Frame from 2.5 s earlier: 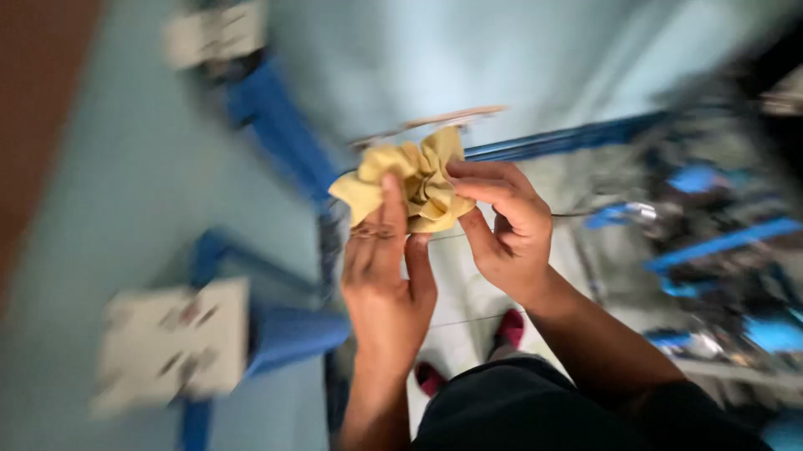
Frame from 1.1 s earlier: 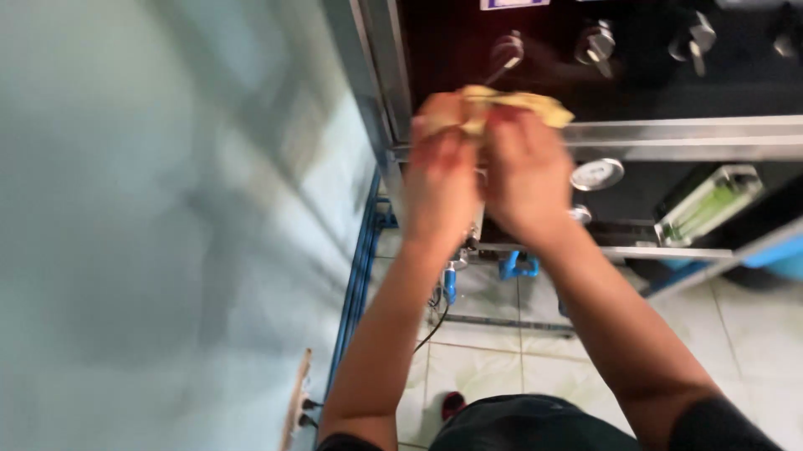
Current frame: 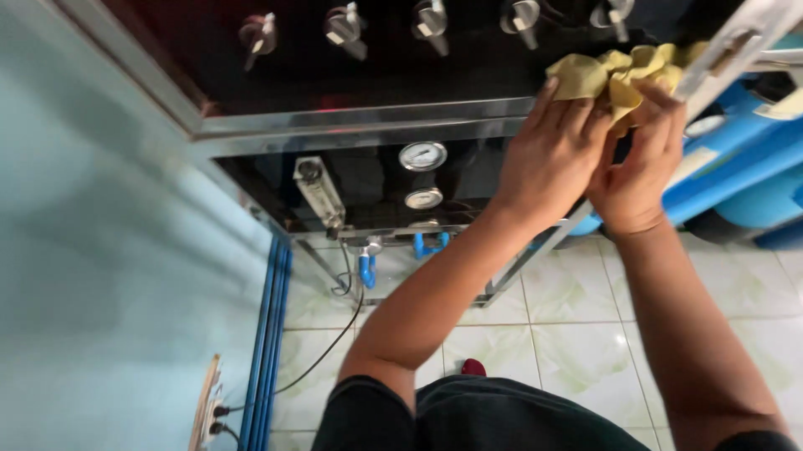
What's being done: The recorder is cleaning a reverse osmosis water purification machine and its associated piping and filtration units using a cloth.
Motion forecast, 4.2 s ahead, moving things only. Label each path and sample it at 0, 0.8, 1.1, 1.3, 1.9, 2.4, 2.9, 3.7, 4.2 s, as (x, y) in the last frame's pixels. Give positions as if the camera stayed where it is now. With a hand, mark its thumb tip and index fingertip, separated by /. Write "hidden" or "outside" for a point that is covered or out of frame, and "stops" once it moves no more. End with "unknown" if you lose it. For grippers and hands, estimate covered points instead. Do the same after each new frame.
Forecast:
yellow cleaning cloth: (617, 79) (329, 97) (441, 74) (510, 77) (418, 92) (302, 97) (444, 101) (469, 167) (474, 173)
left hand: (601, 136)/(608, 102) (337, 149)/(329, 132) (445, 120)/(433, 89) (506, 124)/(498, 97) (394, 145)/(398, 135) (294, 155)/(301, 147) (441, 150)/(447, 142) (460, 189)/(459, 177) (465, 192)/(462, 184)
right hand: (607, 123)/(622, 90) (345, 149)/(331, 108) (445, 113)/(454, 88) (512, 117)/(526, 96) (417, 140)/(414, 117) (327, 154)/(305, 127) (460, 146)/(468, 123) (477, 119)/(480, 122) (483, 126)/(481, 125)

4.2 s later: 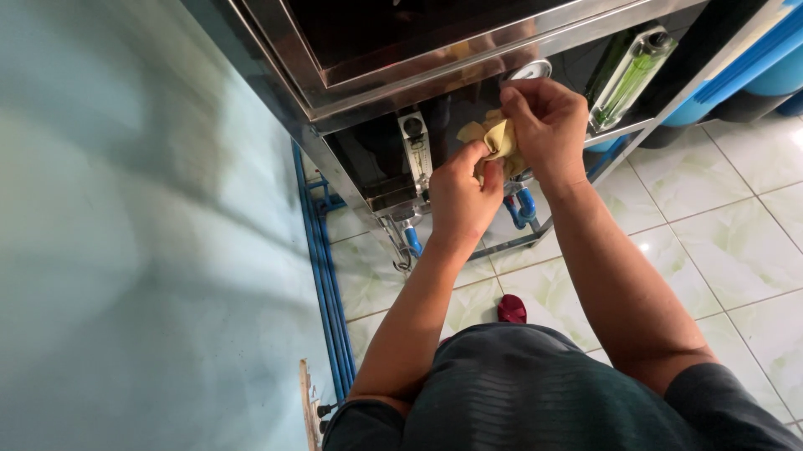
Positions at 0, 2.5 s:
yellow cleaning cloth: (502, 139) outside
left hand: (495, 159)/(492, 151) outside
right hand: (507, 90)/(504, 89) outside

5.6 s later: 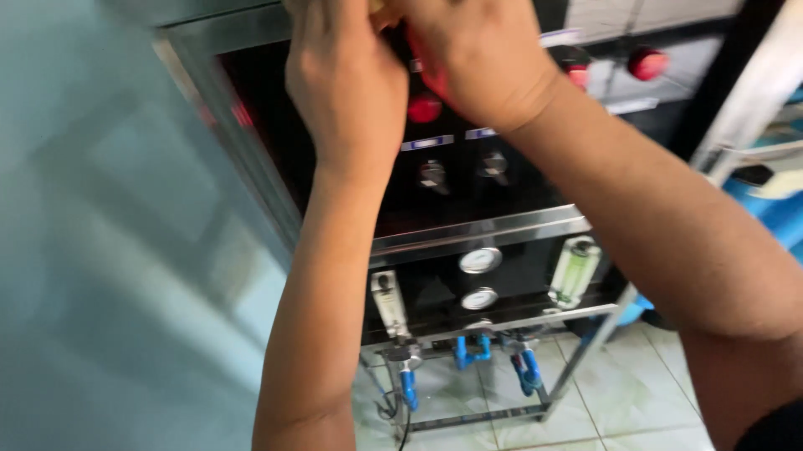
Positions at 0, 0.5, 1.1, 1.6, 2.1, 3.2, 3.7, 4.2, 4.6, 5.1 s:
yellow cleaning cloth: (383, 13) (553, 29) (733, 47) hidden hidden hidden hidden hidden (377, 172) (343, 206)

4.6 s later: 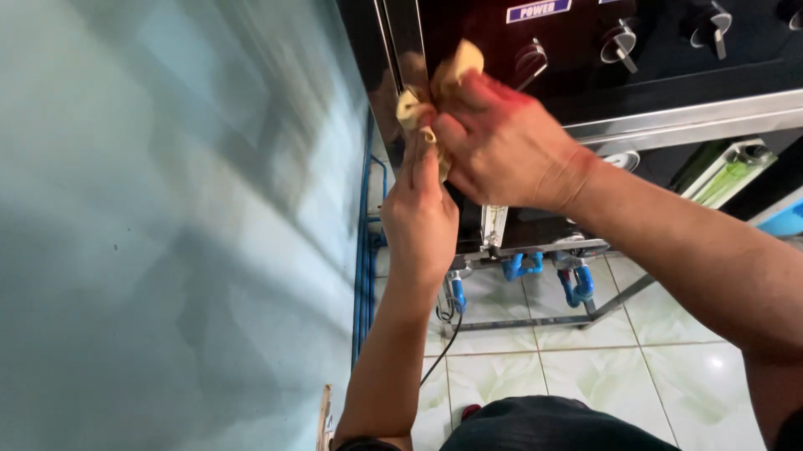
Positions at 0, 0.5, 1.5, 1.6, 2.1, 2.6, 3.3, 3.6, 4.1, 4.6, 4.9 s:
yellow cleaning cloth: (433, 100) (395, 137) (735, 55) (757, 52) (585, 68) (484, 79) (722, 67) (721, 35) outside (710, 80) outside
left hand: (430, 172)/(427, 128) (402, 186)/(394, 148) (731, 106)/(748, 71) (769, 102)/(781, 73) (563, 122)/(586, 74) (492, 136)/(481, 90) (713, 119)/(741, 61) outside (721, 62)/(711, 21) (695, 107)/(704, 56) (715, 66)/(729, 41)
right hand: (442, 160)/(434, 120) (410, 184)/(397, 135) (728, 113)/(742, 99) (757, 113)/(777, 98) (574, 120)/(592, 64) (490, 125)/(494, 97) (742, 103)/(753, 71) unknown

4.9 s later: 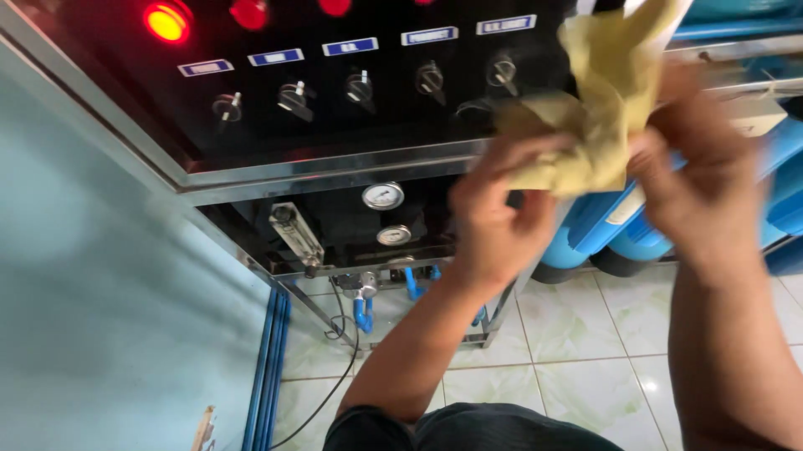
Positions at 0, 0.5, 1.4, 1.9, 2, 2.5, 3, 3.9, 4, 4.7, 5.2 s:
yellow cleaning cloth: (600, 113) (607, 178) (423, 193) (288, 218) (370, 216) (422, 186) (393, 204) (481, 145) (484, 147) (523, 136) (504, 134)
left hand: (545, 165)/(548, 149) (607, 194)/(597, 161) (450, 211)/(391, 145) (335, 263)/(277, 205) (397, 262)/(346, 196) (461, 209)/(405, 142) (435, 253)/(386, 176) (494, 183)/(456, 114) (503, 190)/(467, 120) (530, 180)/(498, 105) (520, 169)/(492, 100)
right hand: (627, 125)/(668, 88) (640, 55)/(659, 60) (405, 76)/(395, 53) (261, 133)/(233, 108) (341, 99)/(333, 68) (379, 96)/(367, 57) (383, 112)/(364, 71) (495, 49)/(482, 34) (464, 72)/(469, 38) (505, 49)/(500, 30) (540, 39)/outside

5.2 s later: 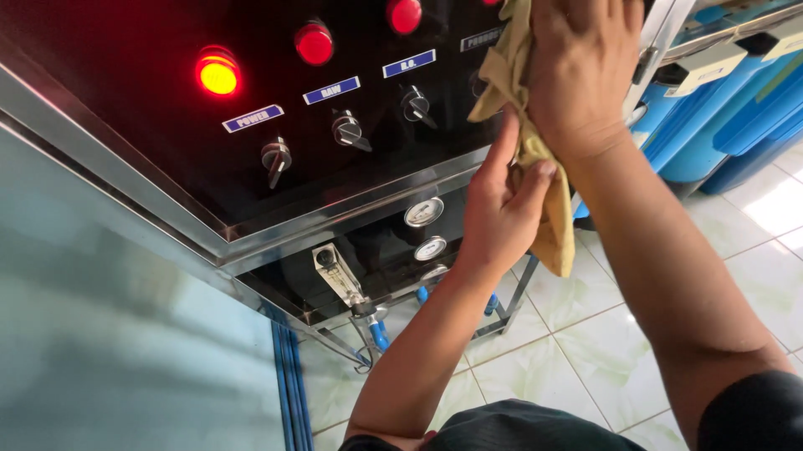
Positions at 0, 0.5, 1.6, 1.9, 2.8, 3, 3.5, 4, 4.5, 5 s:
yellow cleaning cloth: (529, 132) (617, 167) (484, 218) (498, 146) (486, 158) (490, 171) (513, 158) (522, 150) (506, 153) (508, 168)
left hand: (550, 162)/(513, 102) (620, 259)/(607, 196) (497, 257)/(478, 204) (522, 189)/(487, 126) (507, 199)/(477, 143) (512, 210)/(488, 155) (531, 201)/(507, 142) (543, 192)/(515, 125) (523, 198)/(504, 138) (527, 219)/(515, 163)
right hand: (552, 42)/(540, 4) (636, 98)/(637, 73) (490, 166)/(477, 140) (491, 68)/(472, 41) (479, 89)/(458, 62) (480, 111)/(469, 87) (493, 97)/(476, 67) (508, 73)/(491, 61) (491, 83)/(474, 70) (509, 120)/(488, 86)

